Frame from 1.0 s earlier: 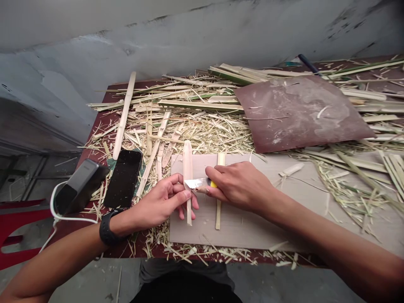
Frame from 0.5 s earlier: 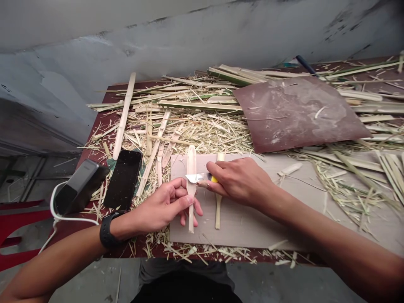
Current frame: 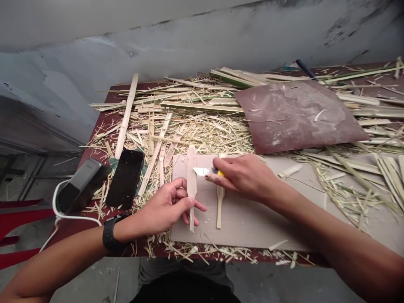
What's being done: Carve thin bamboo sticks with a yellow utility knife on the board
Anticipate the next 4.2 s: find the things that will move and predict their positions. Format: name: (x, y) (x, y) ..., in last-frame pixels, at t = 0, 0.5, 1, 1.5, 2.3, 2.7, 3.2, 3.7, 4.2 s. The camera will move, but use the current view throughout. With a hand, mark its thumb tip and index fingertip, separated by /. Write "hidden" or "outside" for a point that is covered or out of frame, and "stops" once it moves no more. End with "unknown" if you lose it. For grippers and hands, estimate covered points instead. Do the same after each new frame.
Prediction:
yellow utility knife: (215, 172) (211, 178) (216, 164) (213, 172) (214, 175) (215, 173) (233, 150) (215, 173) (213, 172)
pale carved bamboo stick: (192, 187) (190, 183) (195, 195) (189, 187) stops
left hand: (199, 195)/(191, 197) (198, 190)/(192, 192) (205, 204)/(196, 206) (196, 196)/(192, 173) (198, 202)/(195, 205) (199, 200)/(194, 202) (199, 205)/(195, 205) stops
right hand: (207, 175)/(220, 173) (202, 180)/(217, 176) (209, 164)/(223, 164) (204, 173)/(219, 171) (205, 176)/(221, 173) (206, 175)/(223, 170) (224, 148)/(238, 153) (207, 173)/(221, 172) (206, 173)/(219, 170)

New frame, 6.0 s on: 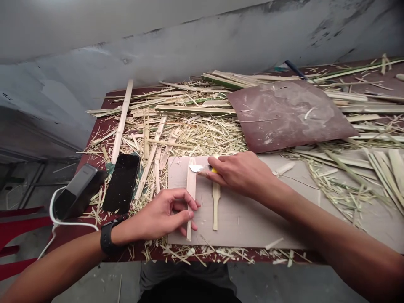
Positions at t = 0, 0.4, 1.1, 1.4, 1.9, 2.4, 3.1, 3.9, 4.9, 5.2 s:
yellow utility knife: (210, 170) (212, 174) (219, 186) (221, 173) (222, 176) (224, 179) (219, 182) (218, 182) (222, 174) (222, 174)
pale carved bamboo stick: (191, 195) (195, 197) (199, 198) (197, 194) (202, 197) (198, 192) stops
yellowish carved bamboo stick: (216, 192) (216, 192) (216, 192) (216, 192) (213, 191) (211, 193) (205, 194) stops
left hand: (199, 214)/(194, 212) (202, 224)/(201, 210) (201, 229)/(203, 200) (198, 224)/(202, 202) (198, 234)/(205, 205) (193, 234)/(204, 205) (192, 234)/(202, 206) (192, 234)/(203, 206) (190, 223)/(195, 196) (190, 223)/(197, 193)
right hand: (203, 171)/(217, 169) (203, 180)/(212, 170) (214, 176)/(202, 176) (221, 167)/(211, 166) (218, 174)/(213, 173) (221, 177)/(213, 176) (220, 180)/(206, 178) (219, 182)/(205, 177) (221, 171)/(210, 168) (222, 171)/(209, 169)

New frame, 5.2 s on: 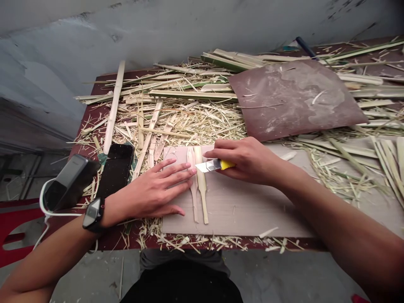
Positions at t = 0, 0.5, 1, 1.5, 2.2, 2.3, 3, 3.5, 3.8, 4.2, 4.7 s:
yellow utility knife: (218, 164) (217, 168) (216, 170) (217, 165) (217, 164) (217, 163) (224, 152) (220, 159) (219, 163) (213, 171) (212, 174)
left hand: (185, 213)/(193, 183) (185, 202)/(196, 178) (184, 202)/(196, 179) (184, 201)/(196, 174) (187, 200)/(199, 172) (188, 201)/(199, 172) (181, 181)/(186, 152) (188, 199)/(201, 173) (188, 192)/(198, 175) (189, 187)/(196, 178) (188, 184)/(194, 181)
right hand: (219, 160)/(206, 158) (215, 164)/(205, 163) (216, 167)/(204, 166) (217, 163)/(205, 161) (216, 163)/(203, 160) (216, 163)/(202, 160) (217, 153)/(208, 151) (213, 161)/(204, 157) (213, 165)/(209, 165) (213, 172)/(206, 174) (213, 174)/(201, 174)

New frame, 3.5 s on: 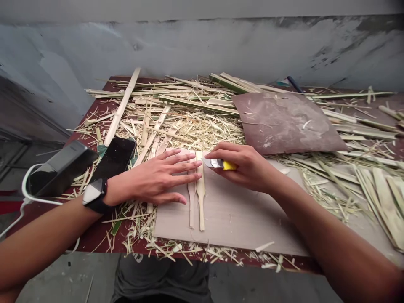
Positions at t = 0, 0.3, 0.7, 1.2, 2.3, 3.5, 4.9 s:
yellow utility knife: (222, 164) (220, 168) (213, 177) (211, 179) (212, 180) (218, 177) (216, 184)
pale carved bamboo stick: (191, 189) (191, 189) (191, 189) (191, 193) (189, 183) (191, 179) (184, 176)
yellowish carved bamboo stick: (201, 189) (201, 189) (201, 189) (199, 193) (188, 180) (191, 175) (187, 172)
left hand: (185, 201)/(202, 177) (186, 194)/(198, 178) (188, 189)/(195, 182) (187, 186)/(193, 184) (186, 181)/(183, 177) (182, 178)/(187, 176) (186, 179)/(183, 159)
right hand: (214, 165)/(206, 161) (214, 169)/(209, 170) (213, 177)/(206, 179) (213, 179)/(201, 179) (212, 180)/(200, 178) (217, 176)/(204, 177) (215, 192)/(224, 195)

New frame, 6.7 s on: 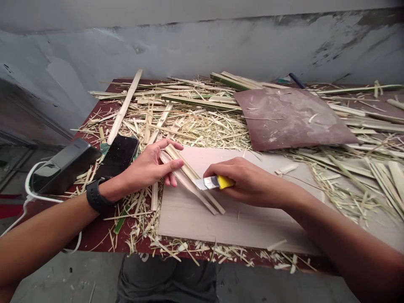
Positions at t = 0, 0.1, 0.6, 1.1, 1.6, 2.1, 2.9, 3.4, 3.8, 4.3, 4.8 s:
yellow utility knife: (217, 182) (216, 182) (213, 184) (214, 183) (215, 184) (213, 185) (215, 169) (212, 180) (210, 180) (213, 176) (215, 177)
left hand: (188, 162)/(185, 151) (188, 163)/(186, 152) (188, 163)/(186, 155) (189, 164)/(185, 156) (188, 162)/(185, 156) (186, 161)/(185, 154) (183, 153)/(180, 140) (182, 156)/(183, 155) (183, 156)/(183, 154) stops
right hand: (218, 183)/(209, 185) (218, 184)/(209, 185) (218, 185)/(207, 187) (219, 184)/(209, 186) (220, 184)/(208, 187) (220, 184)/(205, 186) (213, 172)/(209, 170) (214, 175)/(227, 178) (211, 175)/(225, 179) (215, 171)/(231, 177) (215, 172)/(237, 177)

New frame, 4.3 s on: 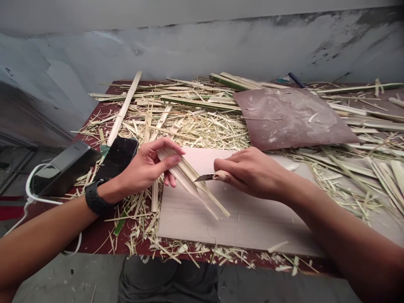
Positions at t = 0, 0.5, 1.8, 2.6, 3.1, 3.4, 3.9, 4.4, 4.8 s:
yellow utility knife: (212, 177) (214, 178) (217, 180) (221, 185) (232, 165) (215, 182) (217, 187) (224, 185) (223, 191)
pale carved bamboo stick: (187, 185) (191, 187) (195, 191) (198, 197) (189, 184) (194, 189) (194, 196) (192, 194) (187, 180)
yellowish carved bamboo stick: (195, 178) (198, 181) (200, 188) (204, 193) (195, 179) (199, 185) (200, 193) (197, 194) (195, 177)
left hand: (183, 158)/(182, 154) (185, 158)/(182, 156) (183, 161)/(182, 160) (184, 164)/(181, 162) (176, 156)/(176, 152) (183, 162)/(181, 158) (184, 166)/(183, 164) (182, 163)/(180, 160) (184, 159)/(182, 157)
right hand: (214, 173)/(230, 178) (214, 173)/(236, 178) (216, 178)/(235, 180) (221, 184)/(240, 185) (230, 161)/(247, 167) (213, 180)/(232, 180) (215, 184)/(234, 184) (226, 187)/(236, 184) (206, 196)/(210, 189)

